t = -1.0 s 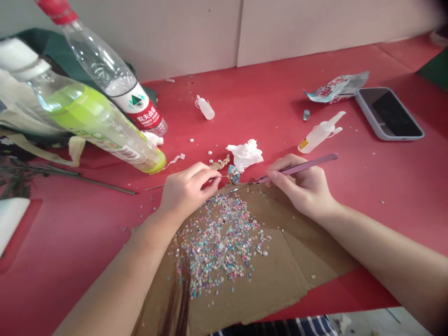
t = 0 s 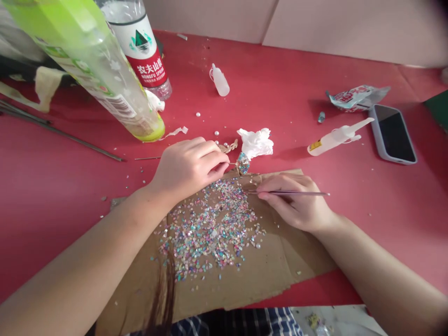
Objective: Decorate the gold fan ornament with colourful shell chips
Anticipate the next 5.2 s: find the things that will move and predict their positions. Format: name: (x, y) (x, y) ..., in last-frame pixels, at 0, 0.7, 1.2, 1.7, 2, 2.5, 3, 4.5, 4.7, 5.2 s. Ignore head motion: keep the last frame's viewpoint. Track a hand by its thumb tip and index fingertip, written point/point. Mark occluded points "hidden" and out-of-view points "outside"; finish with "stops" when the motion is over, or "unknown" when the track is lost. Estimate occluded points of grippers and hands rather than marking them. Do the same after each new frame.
gold fan ornament with shell chips: (243, 163) (243, 165) (245, 167) (246, 168) (246, 169) (246, 170) (245, 168) (247, 159) (245, 154) (257, 165)
pink tweezers: (288, 193) (298, 191) (295, 190) (292, 190) (291, 191) (290, 193) (275, 229) (251, 225) stops
long-nozzle glue bottle with yellow label: (334, 138) (334, 138) (334, 138) (334, 138) (334, 138) (334, 138) (334, 138) (337, 129) (317, 137) (339, 166)
left hand: (225, 160)/(222, 164) (227, 162)/(223, 165) (228, 165)/(225, 167) (228, 165)/(225, 168) (228, 166)/(225, 168) (227, 165)/(224, 169) (226, 164)/(224, 167) (222, 155)/(222, 158) (221, 154)/(221, 155) (233, 168)/(236, 164)
right hand: (259, 194)/(261, 199) (265, 189)/(265, 193) (262, 186)/(261, 188) (260, 186)/(259, 187) (259, 186)/(258, 188) (260, 189)/(259, 190) (256, 213)/(247, 217) (318, 137)/(315, 135) (331, 139)/(327, 130) (381, 146)/(334, 165)

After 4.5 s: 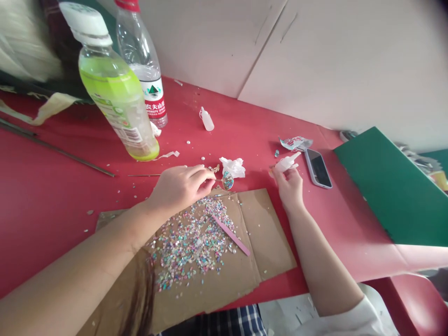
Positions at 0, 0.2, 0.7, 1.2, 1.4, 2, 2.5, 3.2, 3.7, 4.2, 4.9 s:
gold fan ornament with shell chips: (227, 181) (226, 177) (235, 186) (236, 192) (238, 195) stops
long-nozzle glue bottle with yellow label: (285, 164) (273, 169) (283, 188) (272, 224) (269, 225) (265, 229) (263, 229) (258, 228) (256, 227) (259, 230) (281, 197)
left hand: (209, 177)/(210, 180) (209, 176)/(209, 177) (218, 188)/(220, 184) (220, 193)/(217, 197) (221, 196)/(219, 200) (221, 197)/(218, 203) (221, 198)/(217, 203) (221, 199)/(216, 204) (222, 199)/(217, 204) stops
right hand: (274, 168)/(273, 167) (279, 171)/(278, 165) (296, 176)/(279, 187) (262, 227)/(264, 215) (258, 227)/(259, 222) (252, 227)/(253, 230) (254, 224)/(251, 229) (251, 227)/(245, 231) (251, 225)/(243, 229) (254, 226)/(248, 236) (281, 184)/(287, 172)

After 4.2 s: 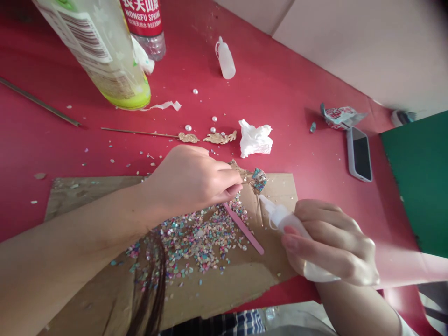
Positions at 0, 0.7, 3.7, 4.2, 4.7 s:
long-nozzle glue bottle with yellow label: (297, 238) (347, 192) hidden hidden (274, 215)
left hand: (237, 179)/(226, 185) (235, 179)/(230, 183) (238, 188)/(229, 191) stops
right hand: (287, 229)/(278, 244) (363, 171)/(383, 151) unknown

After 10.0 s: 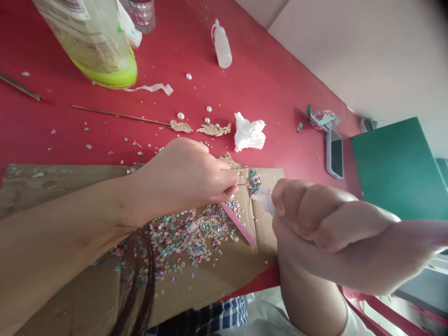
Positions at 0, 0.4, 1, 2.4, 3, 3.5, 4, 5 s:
gold fan ornament with shell chips: (253, 182) (254, 183) (253, 183) (252, 181) (251, 181) (251, 180) (250, 168) (250, 141)
long-nozzle glue bottle with yellow label: (268, 203) (265, 202) (265, 202) (265, 199) (293, 197) (317, 184) (322, 164) (294, 138)
left hand: (232, 180)/(215, 185) (233, 182)/(217, 189) (233, 183)/(215, 188) (232, 182)/(213, 186) (230, 182)/(216, 185) (233, 179)/(215, 184) (228, 166)/(219, 170) (222, 143)/(218, 153)

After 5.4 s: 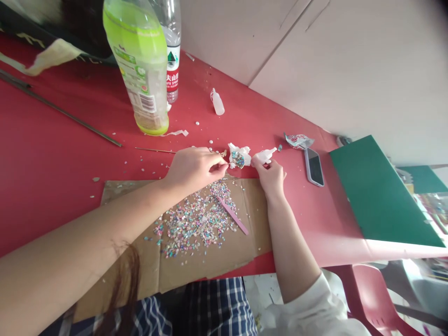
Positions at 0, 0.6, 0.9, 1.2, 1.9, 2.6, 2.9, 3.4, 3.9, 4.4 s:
pink tweezers: (232, 214) (227, 208) (235, 196) (255, 194) (253, 177) (251, 182) (251, 186) (252, 189) stops
right hand: (252, 158)/(257, 166) (227, 214)/(230, 214) (233, 199)/(235, 201) (244, 189)/(236, 184) (242, 178)/(236, 187) (233, 185)/(231, 185) (234, 189)/(233, 193) (233, 198)/(232, 202) stops

